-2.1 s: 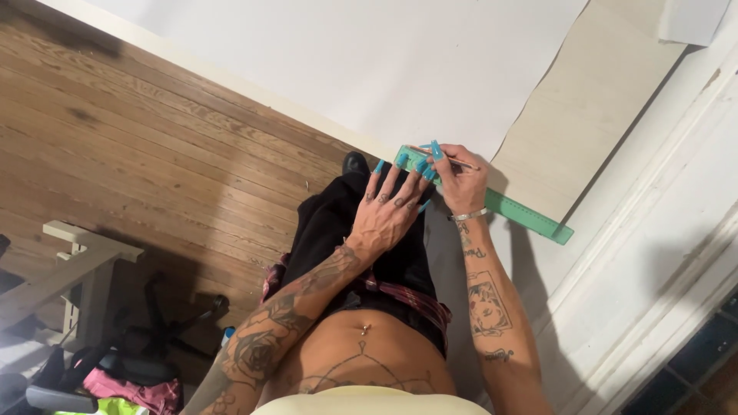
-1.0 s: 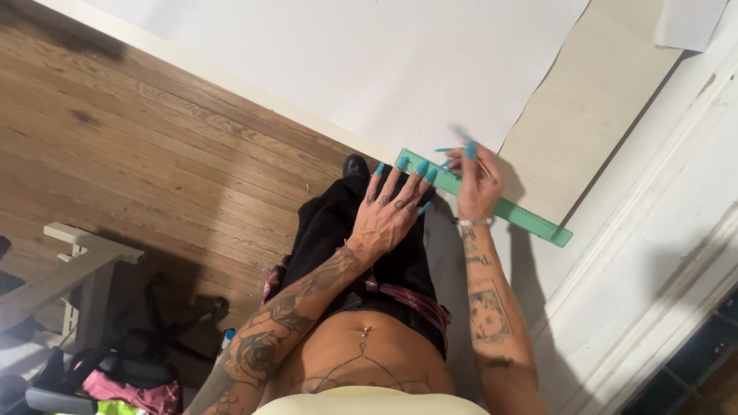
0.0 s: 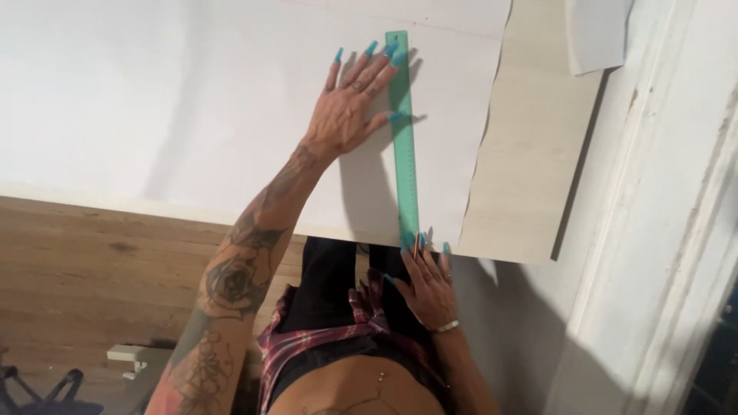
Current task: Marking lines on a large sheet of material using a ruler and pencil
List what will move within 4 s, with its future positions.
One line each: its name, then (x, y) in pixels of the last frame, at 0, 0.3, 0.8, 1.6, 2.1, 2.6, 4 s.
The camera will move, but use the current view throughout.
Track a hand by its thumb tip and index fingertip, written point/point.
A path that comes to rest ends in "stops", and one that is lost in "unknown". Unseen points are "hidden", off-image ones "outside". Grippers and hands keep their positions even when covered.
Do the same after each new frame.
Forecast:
green plastic ruler: (402, 141) (391, 135) stops
brown wooden pencil: (416, 250) (377, 246) (387, 238) (387, 239) (392, 242) (406, 250) (409, 246)
left hand: (392, 117)/(393, 66) (394, 151)/(398, 84) (386, 171)/(390, 87) stops
right hand: (394, 275)/(402, 251) (361, 268)/(368, 247) (365, 265)/(374, 242) (365, 264)/(373, 242) (372, 265)/(380, 244) (383, 264)/(394, 245) (386, 262)/(395, 243)

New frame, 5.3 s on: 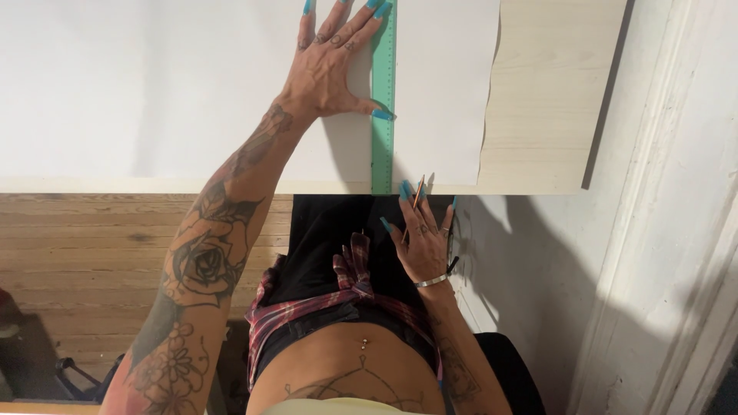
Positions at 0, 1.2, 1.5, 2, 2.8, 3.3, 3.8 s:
green plastic ruler: (383, 81) (384, 81) (384, 80) (383, 81) (379, 71) stops
brown wooden pencil: (416, 199) (417, 200) (417, 198) (417, 197) (420, 68) outside outside
right hand: (392, 225)/(402, 201) (392, 225)/(402, 202) (392, 225)/(402, 201) (396, 224)/(402, 201) (427, 93)/(427, 79) outside (405, 20)/outside

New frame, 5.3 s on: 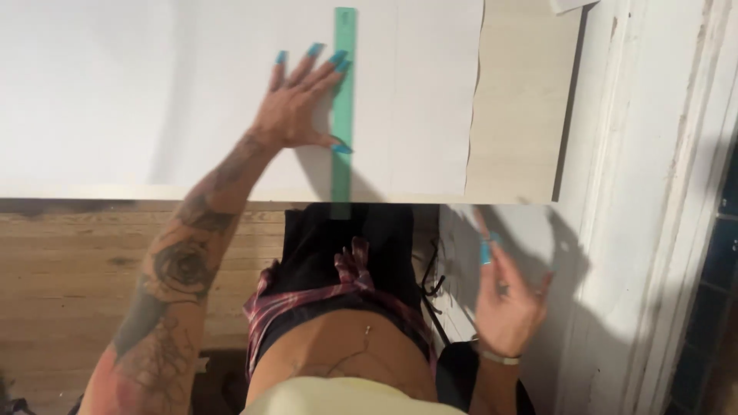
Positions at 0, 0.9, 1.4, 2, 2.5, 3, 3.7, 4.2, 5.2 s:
green plastic ruler: (343, 113) (292, 110) (293, 95) (283, 111) (283, 111) (283, 111) (326, 87) (360, 96) (405, 187)
brown wooden pencil: (487, 236) (570, 196) (557, 84) (534, 132) (533, 246) (524, 238) (484, 149) (460, 173) (453, 198)
left hand: (343, 151)/(341, 68) (426, 64)/(402, 10) (323, 165)/(314, 128) (251, 189)/(237, 157) (228, 164)/(216, 128) (262, 168)/(242, 113) (364, 113)/(317, 57) (334, 122)/(322, 83) (362, 228)/(362, 200)
right hand: (490, 260)/(493, 250) (578, 216)/(591, 210) (572, 95)/(584, 90) (563, 148)/(556, 160) (555, 258)/(549, 256) (574, 212)/(543, 232) (470, 166)/(474, 141) (420, 199)/(429, 166) (429, 221)/(429, 195)

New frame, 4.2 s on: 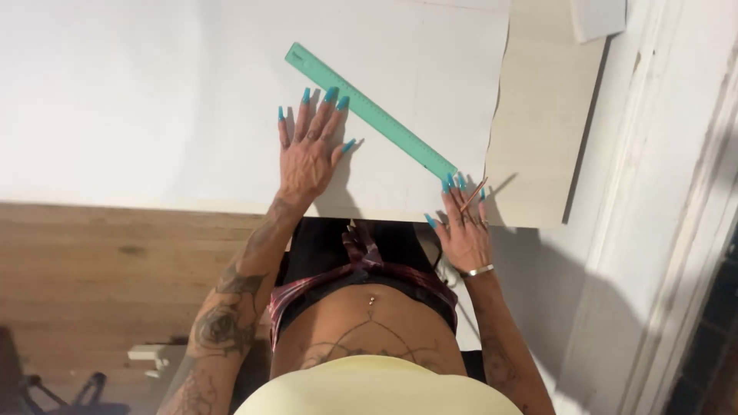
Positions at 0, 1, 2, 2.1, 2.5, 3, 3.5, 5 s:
green plastic ruler: (376, 118) (415, 206) (422, 215) stops
brown wooden pencil: (470, 198) (462, 220) (451, 224) (449, 224) (445, 222) stops
left hand: (351, 145)/(340, 107) (372, 245)/(374, 220) (362, 246)/(368, 225) (363, 246)/(369, 226) (360, 245)/(366, 226) (362, 245)/(365, 226) (363, 246)/(367, 227) (367, 241)/(366, 225)
right hand: (430, 221)/(440, 190) (437, 241)/(439, 216) (425, 240)/(420, 218) (424, 240)/(419, 220) (422, 241)/(417, 221) stops

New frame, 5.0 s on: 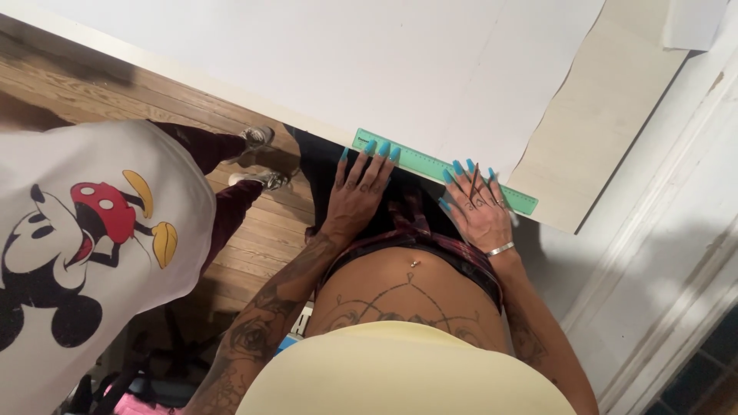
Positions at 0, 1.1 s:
green plastic ruler: (445, 172) (468, 132)
brown wooden pencil: (473, 184) (492, 144)
left hand: (386, 182)/(393, 161) (416, 151)/(416, 110)
right hand: (448, 203)/(445, 181) (466, 168)/(467, 139)

